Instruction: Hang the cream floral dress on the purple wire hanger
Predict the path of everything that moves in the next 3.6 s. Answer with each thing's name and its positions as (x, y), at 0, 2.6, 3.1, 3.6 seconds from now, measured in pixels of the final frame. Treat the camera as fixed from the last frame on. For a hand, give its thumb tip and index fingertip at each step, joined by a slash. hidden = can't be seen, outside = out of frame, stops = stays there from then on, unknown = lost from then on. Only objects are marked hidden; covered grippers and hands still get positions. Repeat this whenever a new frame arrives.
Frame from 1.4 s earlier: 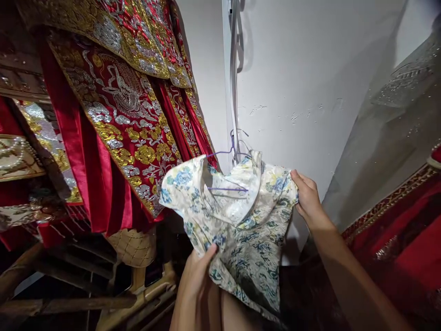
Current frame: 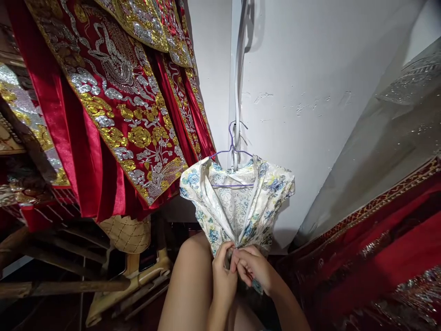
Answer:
cream floral dress: (236, 216) (241, 242) (253, 271) (230, 227)
left hand: (237, 253)/(235, 246) (273, 273)/(280, 279) (227, 221)/(246, 220) (184, 226)/(186, 229)
right hand: (231, 249)/(232, 270) (266, 226)/(251, 236) (253, 252)/(249, 250) (246, 180)/(239, 175)

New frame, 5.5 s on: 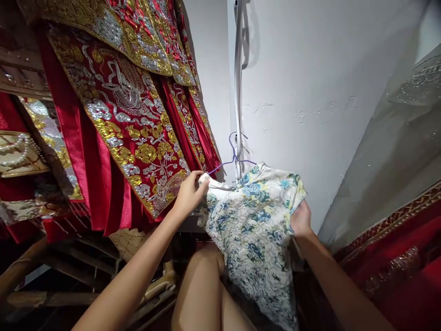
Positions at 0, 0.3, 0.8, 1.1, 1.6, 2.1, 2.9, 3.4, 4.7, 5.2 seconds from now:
cream floral dress: (256, 234) (256, 216) (186, 294) (221, 255) (235, 223) (226, 222) (234, 225) (243, 218) (237, 219) (241, 215)
purple wire hanger: (236, 167) (221, 155) (192, 228) (252, 201) (238, 170) (239, 177) stops
left hand: (209, 179)/(208, 174) (206, 164)/(203, 173) (228, 172)/(225, 201) unknown
right hand: (288, 186)/(272, 186) (306, 158)/(286, 153) (236, 239)/(238, 198) (275, 217)/(278, 191) (254, 209)/(251, 179) (247, 248)/(245, 272) (246, 251)/(247, 267) (245, 249)/(242, 265) (246, 174)/(243, 180) (250, 174)/(250, 181)

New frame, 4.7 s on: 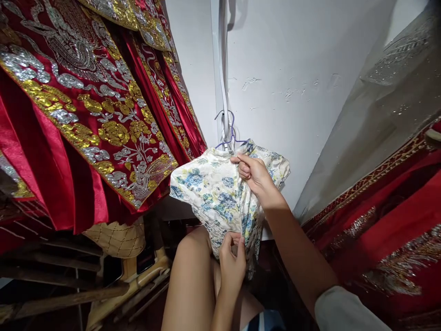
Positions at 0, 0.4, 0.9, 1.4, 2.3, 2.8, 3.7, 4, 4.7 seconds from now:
cream floral dress: (227, 200) (231, 196) (239, 199) (229, 189) (254, 238) (258, 245) (234, 230) (230, 223) (235, 214)
purple wire hanger: (232, 144) (232, 144) (232, 144) (232, 144) (232, 144) (232, 144) (232, 144) (232, 144) (252, 156)
left hand: (241, 236)/(242, 241) (234, 212)/(236, 212) (230, 156)/(231, 161) unknown
right hand: (235, 153)/(232, 161) (240, 153)/(239, 161) (232, 165)/(232, 174) (238, 193)/(239, 202) (246, 226)/(242, 236) (276, 205)/(254, 218) (243, 177)/(236, 168) (259, 176)/(256, 178) (266, 179)/(269, 185)

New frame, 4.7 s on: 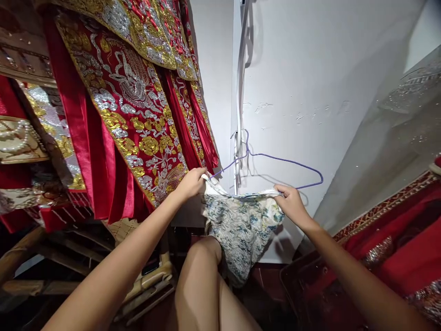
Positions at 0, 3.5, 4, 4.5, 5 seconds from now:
cream floral dress: (241, 225) (203, 261) (230, 217) (232, 219) (229, 221)
purple wire hanger: (260, 171) hidden hidden (240, 174) (240, 174)
right hand: (273, 195)/(276, 201) (255, 231)/(247, 207) (260, 245)/(248, 245) (250, 233)/(251, 236) (254, 236)/(259, 252)

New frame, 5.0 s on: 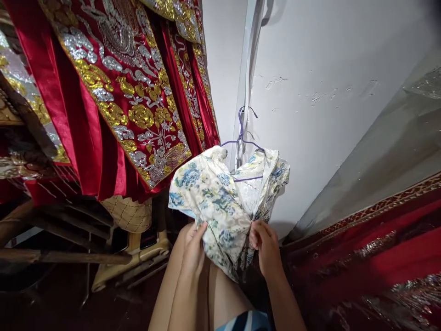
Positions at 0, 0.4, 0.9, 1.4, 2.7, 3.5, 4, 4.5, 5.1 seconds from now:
cream floral dress: (227, 207) (244, 201) (240, 198) (236, 197) (237, 189) (231, 231) (248, 244) (268, 259) (256, 233)
left hand: (207, 224)/(206, 219) (234, 233)/(232, 226) (236, 232)/(236, 234) (238, 234)/(239, 240) unknown
right hand: (252, 222)/(256, 238) (233, 229)/(231, 242) (243, 200)/(238, 212) (246, 160)/(244, 171) (246, 199)/(243, 209) unknown

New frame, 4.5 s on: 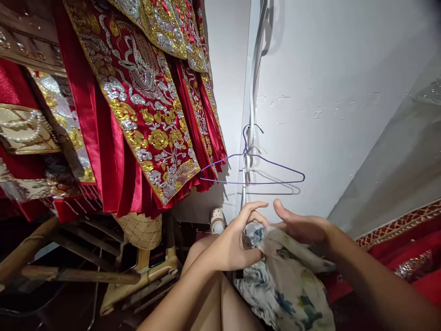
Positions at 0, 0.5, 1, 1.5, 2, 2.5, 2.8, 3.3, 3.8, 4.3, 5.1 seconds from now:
cream floral dress: (286, 280) (270, 251) (245, 231) (247, 224) (263, 230) (265, 217) (259, 221) (268, 216) (213, 280) (261, 232) (244, 218)
purple wire hanger: (251, 168) (251, 168) (251, 168) (275, 172) (262, 165) (253, 158) (250, 159) (242, 152) (185, 199) (267, 169) (252, 173)
left hand: (264, 255)/(268, 207) (255, 295)/(251, 296) (200, 209)/(200, 206) (216, 170)/(217, 161) (213, 170)/(211, 178) (204, 169)/(203, 174) (204, 172)/(205, 174) (223, 164)/(216, 172) (198, 158)/(215, 182) (215, 188)/(234, 204) (233, 247)/(225, 228)
right hand: (270, 215)/(276, 224) (276, 187)/(268, 171) (279, 194)/(283, 200) (280, 208)/(272, 191) (302, 181)/(298, 166) unknown

